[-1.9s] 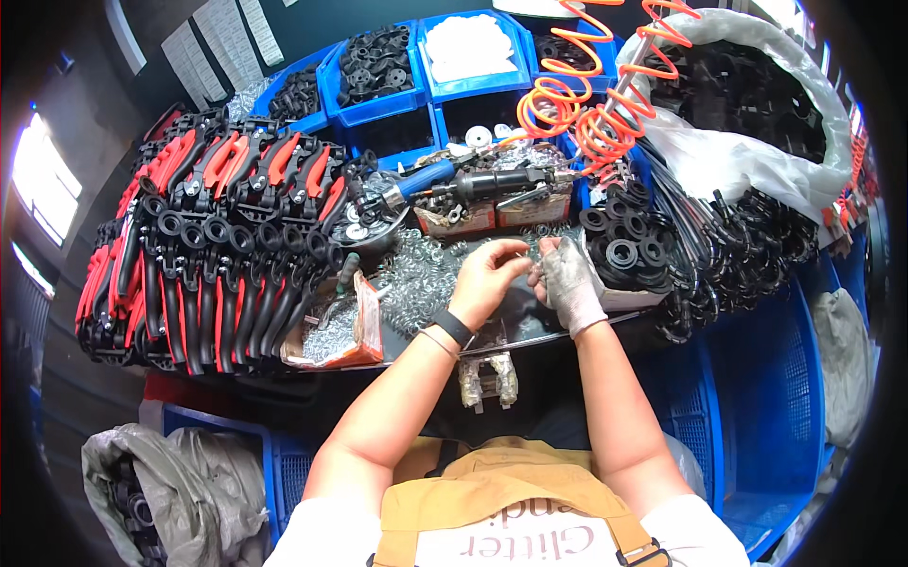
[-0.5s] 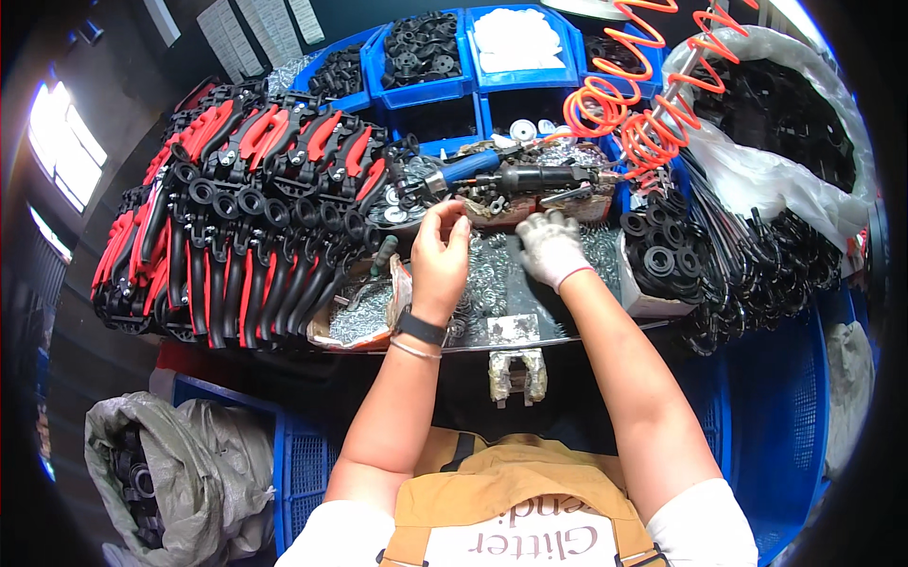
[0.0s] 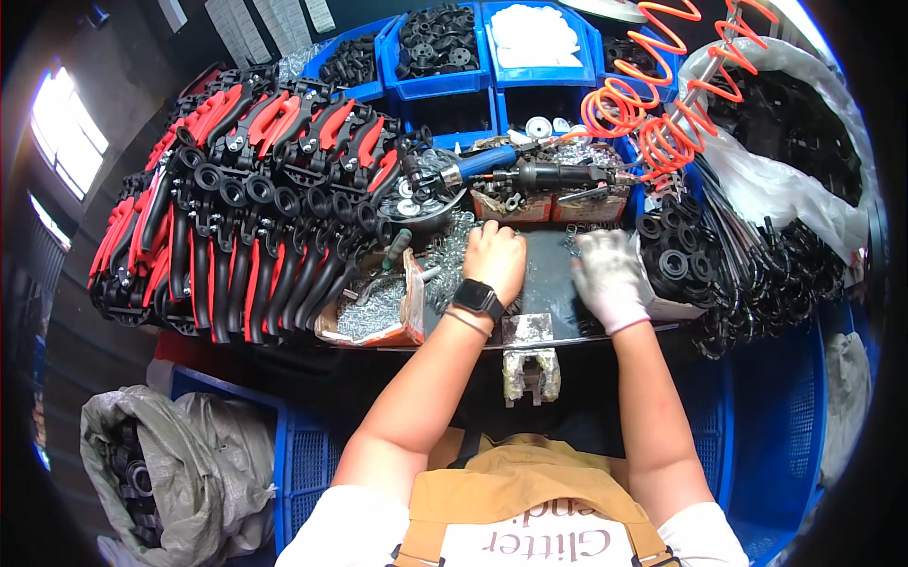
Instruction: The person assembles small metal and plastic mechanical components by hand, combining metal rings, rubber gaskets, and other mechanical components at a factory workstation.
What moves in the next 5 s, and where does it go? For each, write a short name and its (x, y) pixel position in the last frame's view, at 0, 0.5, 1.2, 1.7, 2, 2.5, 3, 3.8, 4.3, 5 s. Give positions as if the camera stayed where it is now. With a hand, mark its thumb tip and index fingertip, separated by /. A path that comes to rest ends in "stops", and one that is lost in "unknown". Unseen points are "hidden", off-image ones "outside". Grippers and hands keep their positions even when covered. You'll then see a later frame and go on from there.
left hand: (515, 251)/(515, 251) (523, 239)/(521, 223) (552, 239)/(550, 228) (482, 237)/(481, 223) (468, 270)/(463, 253) (438, 350)/(442, 336) (480, 336)/(471, 319) (535, 253)/(547, 244) (577, 286)/(581, 270) (574, 240)/(567, 261)
right hand: (578, 265)/(579, 243) (547, 261)/(554, 246) (545, 326)/(545, 302) (518, 251)/(525, 229) (533, 246)/(535, 230) (578, 243)/(578, 233) (503, 331)/(499, 306) (583, 271)/(578, 259) (588, 280)/(582, 244) (580, 280)/(578, 268)

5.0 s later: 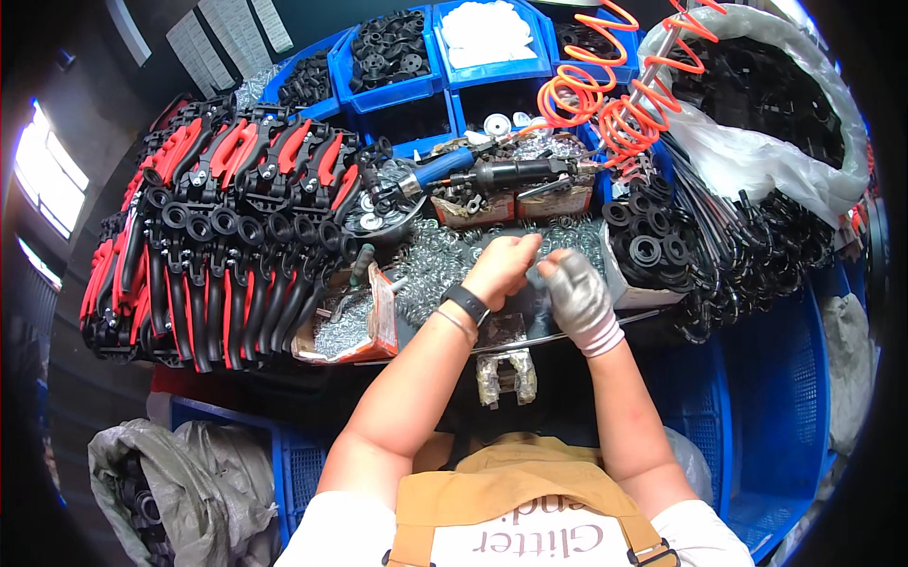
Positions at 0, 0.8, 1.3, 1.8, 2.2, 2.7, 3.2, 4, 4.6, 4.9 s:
small tangled wire springs: hidden hidden hidden hidden hidden (529, 228) (546, 242) (541, 246) hidden hidden
left hand: (538, 236)/(532, 258) (544, 213)/(532, 234) (534, 225)/(528, 208) (536, 224)/(530, 249) (491, 258)/(489, 244) (530, 232)/(522, 229) (543, 246)/(538, 231) (540, 230)/(535, 246) (552, 236)/(551, 258) (552, 228)/(536, 242)
right hand: (546, 277)/(542, 266) (556, 264)/(553, 247) (557, 274)/(555, 251) (558, 252)/(562, 232) (544, 269)/(544, 250) (555, 240)/(554, 233) (557, 232)/(550, 233) (552, 270)/(546, 258) (562, 254)/(561, 239) (554, 275)/(546, 262)

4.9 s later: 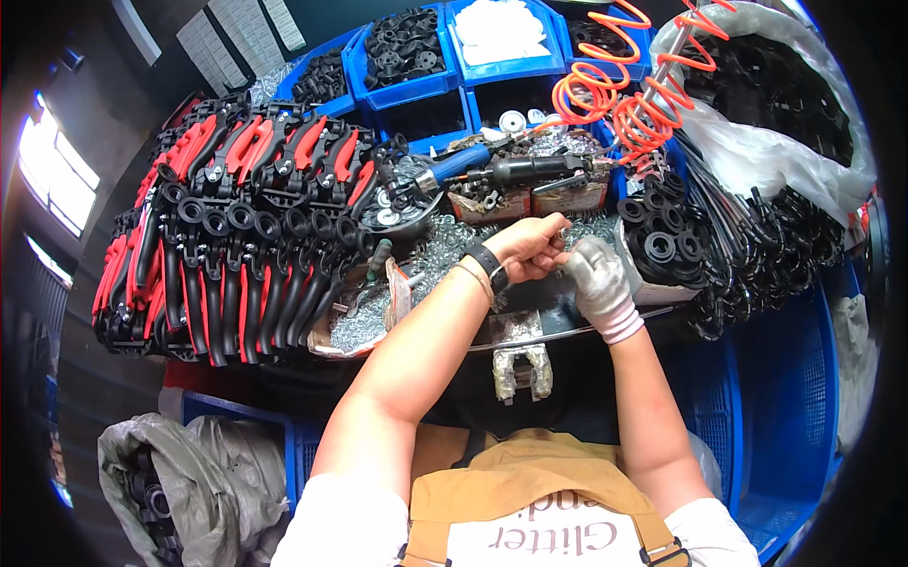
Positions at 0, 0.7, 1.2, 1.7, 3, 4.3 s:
small tangled wire springs: hidden hidden (479, 206) (532, 247) (558, 250) hidden
left hand: (568, 224)/(552, 239) (495, 229)/(496, 228) (488, 214)/(476, 197) (533, 259)/(523, 242) (550, 255)/(545, 252) (518, 244)/(525, 224)
right hand: (570, 271)/(562, 259) (519, 242)/(518, 224) (503, 257)/(501, 244) (543, 238)/(538, 246) (567, 240)/(559, 248) (543, 241)/(547, 226)

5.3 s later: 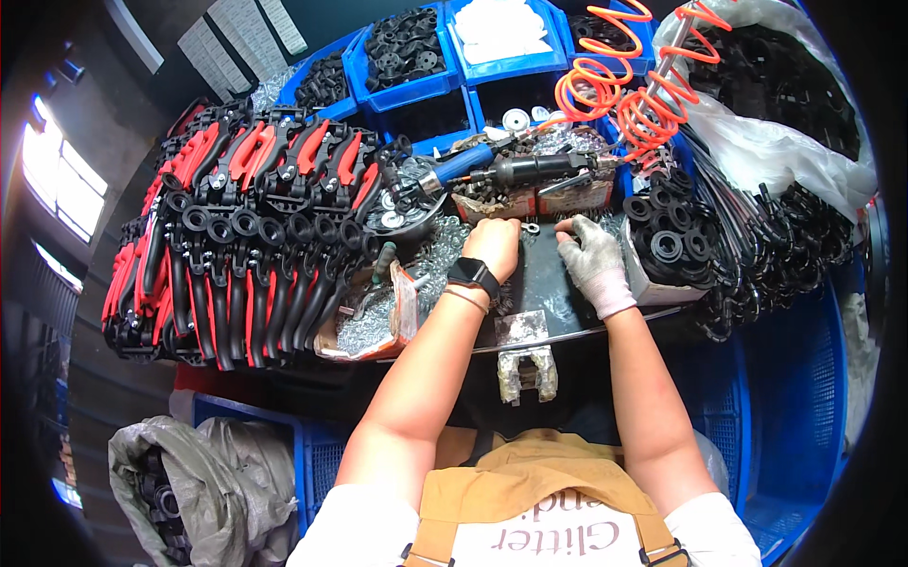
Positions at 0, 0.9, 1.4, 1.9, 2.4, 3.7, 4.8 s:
small silver metal ring: (531, 227) (531, 227) (522, 198) (512, 166) (501, 134) hidden hidden
left hand: (511, 240)/(512, 233) (531, 234)/(534, 220) (534, 233)/(535, 229) (536, 252)/(528, 244) (502, 141)/(495, 132) (525, 254)/(527, 254) (496, 329)/(499, 320)
right hand: (563, 236)/(564, 229) (571, 245)/(567, 226) (549, 259)/(555, 242) (548, 262)/(557, 246) (549, 266)/(556, 246) (543, 256)/(540, 248) (557, 250)/(551, 222)

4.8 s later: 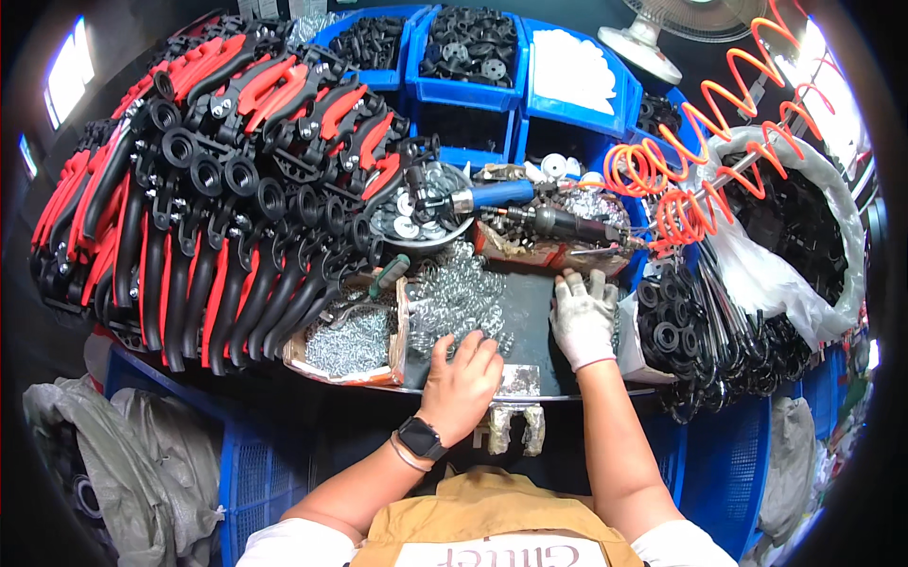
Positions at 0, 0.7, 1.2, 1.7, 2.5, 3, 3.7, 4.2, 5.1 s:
left hand: (487, 373)/(492, 364) (476, 387)/(484, 375) (541, 347)/(539, 331) (551, 345)/(549, 345) (554, 326)/(550, 327) (553, 314)/(532, 346) (544, 309)/(527, 309) (569, 339)/(572, 329) (512, 259)/(503, 250)
right hand: (554, 304)/(558, 276) (513, 352)/(525, 310) (554, 356)/(565, 329) (565, 352)/(576, 334) (565, 338)/(560, 333) (571, 367)/(563, 357) (578, 339)/(583, 324) (579, 344)/(576, 336) (518, 370)/(535, 337)

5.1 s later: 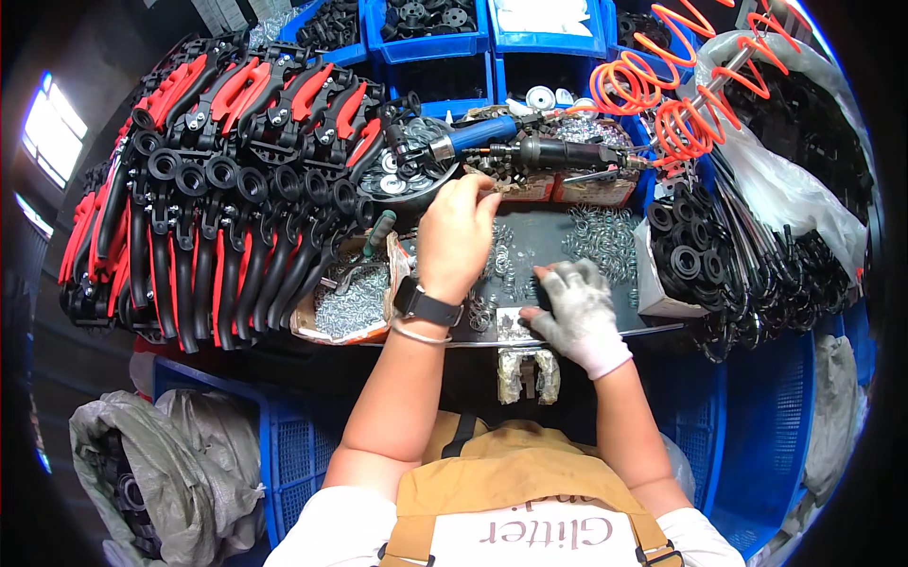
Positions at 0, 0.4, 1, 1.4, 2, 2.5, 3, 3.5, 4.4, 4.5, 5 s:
small tangled wire springs: hidden hidden hidden (550, 267) (544, 268) (553, 274) (558, 282) (551, 292) (562, 279) (561, 286) (573, 268)
left hand: (497, 196)/(488, 189) (500, 271)/(516, 252) (504, 274)/(511, 257) (554, 277)/(551, 256) (539, 271)/(540, 256) (541, 275)/(548, 261) (560, 296)/(556, 274) (543, 286)/(545, 282) (541, 275)/(545, 276) (552, 277)/(554, 281) (575, 245)/(567, 262)
right hand: (529, 313)/(543, 276) (563, 278)/(568, 249) (609, 247)/(608, 236) (558, 259)/(551, 253) (553, 278)/(557, 261) (550, 291)/(561, 264) (558, 295)/(571, 259) (561, 308)/(552, 295) (564, 288)/(561, 280) (574, 281)/(569, 280) (581, 311)/(579, 310)

